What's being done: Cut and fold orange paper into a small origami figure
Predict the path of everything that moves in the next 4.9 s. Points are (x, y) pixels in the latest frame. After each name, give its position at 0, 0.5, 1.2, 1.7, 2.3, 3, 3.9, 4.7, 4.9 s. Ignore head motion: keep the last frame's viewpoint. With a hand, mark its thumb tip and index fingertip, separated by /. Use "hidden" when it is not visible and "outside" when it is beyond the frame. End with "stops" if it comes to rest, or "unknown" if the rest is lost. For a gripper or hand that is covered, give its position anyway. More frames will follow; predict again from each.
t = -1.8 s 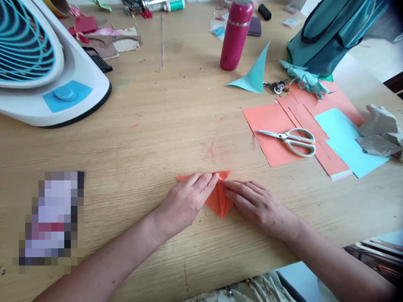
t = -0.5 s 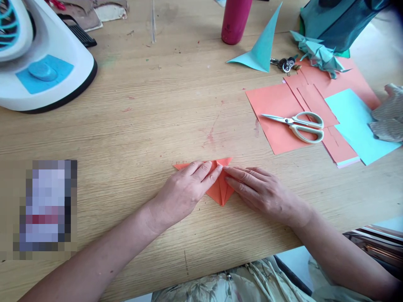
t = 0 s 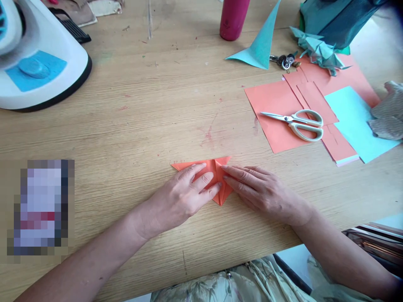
left hand: (204, 193)/(217, 185) (204, 196)/(217, 189) (201, 196)/(218, 191) (202, 196)/(219, 190) (202, 197)/(219, 189) (200, 196)/(218, 190) (203, 197)/(221, 191) (210, 201)/(226, 182) (211, 200)/(225, 182)
right hand: (239, 191)/(222, 179) (239, 191)/(223, 180) (239, 191)/(222, 180) (239, 208)/(223, 194) (239, 207)/(224, 196) (242, 233)/(228, 219) (230, 221)/(216, 203) (231, 217)/(221, 213) (231, 218)/(218, 207)

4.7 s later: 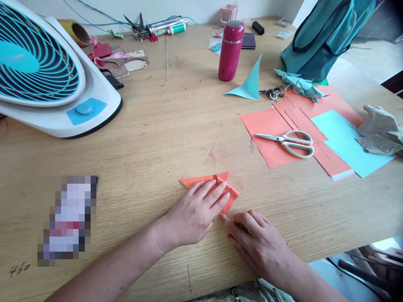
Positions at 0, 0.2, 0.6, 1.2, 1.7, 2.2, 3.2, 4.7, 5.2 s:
left hand: (214, 214)/(228, 196) (214, 213)/(227, 196) (212, 208)/(226, 191) (210, 205)/(225, 187) (221, 205)/(225, 187) (227, 204)/(223, 190) stops
right hand: (233, 230)/(224, 226) (234, 231)/(221, 219) (235, 231)/(221, 219) (236, 229)/(220, 218) (234, 229)/(219, 216) (244, 216)/(233, 209) (237, 197)/(231, 190) (250, 207)/(236, 193) (232, 199)/(220, 180)

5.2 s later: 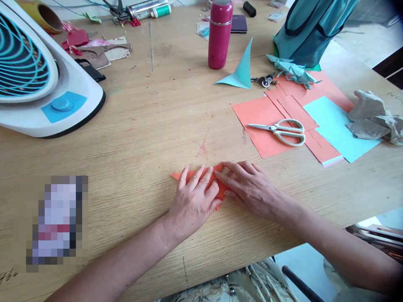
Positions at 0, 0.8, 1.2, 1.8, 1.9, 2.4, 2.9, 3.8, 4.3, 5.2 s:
folded orange origami paper: (212, 183) (212, 183) (212, 184) (212, 187) (213, 188) (212, 187) (212, 186) (214, 190) (217, 191) (218, 193)
left hand: (219, 197)/(216, 186) (220, 198)/(217, 184) (219, 206)/(218, 183) (202, 177)/(198, 161) (203, 175)/(194, 167) (198, 168)/(194, 160) (201, 169)/(198, 156) (206, 176)/(211, 177) (208, 185)/(216, 182) (209, 196)/(217, 189)
right hand: (225, 190)/(213, 173) (243, 202)/(230, 185) (242, 201)/(230, 189) (227, 188)/(218, 186) (227, 187)/(217, 184) (226, 186)/(217, 182) (227, 186)/(217, 181) (227, 185)/(220, 180) (228, 184)/(219, 178) (232, 197)/(218, 188)

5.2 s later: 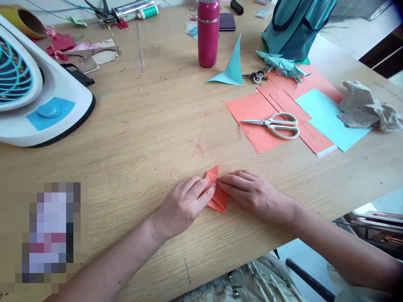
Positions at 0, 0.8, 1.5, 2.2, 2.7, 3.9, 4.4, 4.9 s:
left hand: (207, 194)/(214, 187) (208, 205)/(217, 188) (205, 202)/(219, 194) (206, 204)/(220, 193) (206, 203)/(220, 195) (203, 191)/(208, 181) (205, 190)/(209, 180) (211, 192)/(210, 180)
right hand: (230, 193)/(216, 186) (230, 194)/(216, 185) (234, 198)/(220, 198) (239, 207)/(224, 206) (243, 215)/(226, 209) (236, 220)/(220, 212) stops

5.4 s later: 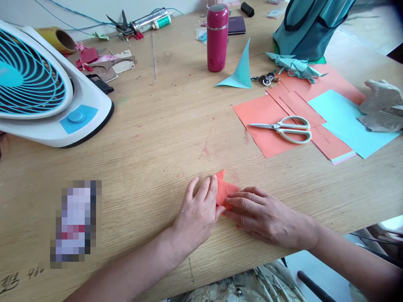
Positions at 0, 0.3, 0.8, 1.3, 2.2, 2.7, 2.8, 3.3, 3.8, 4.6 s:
left hand: (222, 203)/(218, 185) (222, 204)/(219, 184) (219, 199)/(218, 184) (218, 197)/(219, 182) (213, 200)/(215, 190) (202, 192)/(212, 188) (199, 193)/(212, 188) (193, 196)/(211, 188) (190, 200)/(209, 190) (182, 214)/(205, 203)
right hand: (240, 225)/(223, 216) (241, 223)/(228, 216) (240, 227)/(228, 220) (230, 207)/(219, 204) (224, 199)/(210, 177) (223, 200)/(211, 176) (223, 200)/(211, 176) (226, 199)/(209, 178) stops

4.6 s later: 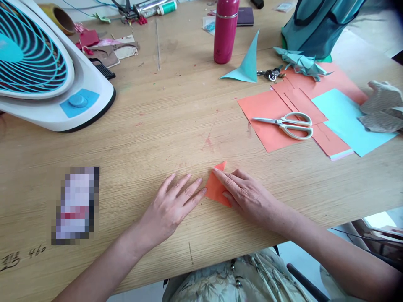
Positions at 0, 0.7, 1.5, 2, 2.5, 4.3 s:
folded orange origami paper: (219, 185) (219, 184) (222, 187) (223, 194) (226, 190) (211, 175)
left hand: (183, 202)/(205, 192) (214, 235)/(217, 200) (214, 187)/(211, 176) (216, 192)/(215, 183) (224, 185)/(220, 178) (217, 178)/(205, 170)
right hand: (226, 189)/(212, 167) (224, 191)/(211, 172) (226, 192)/(228, 180) (229, 191)/(230, 184) (231, 189)/(240, 195) (233, 176)/(229, 175)

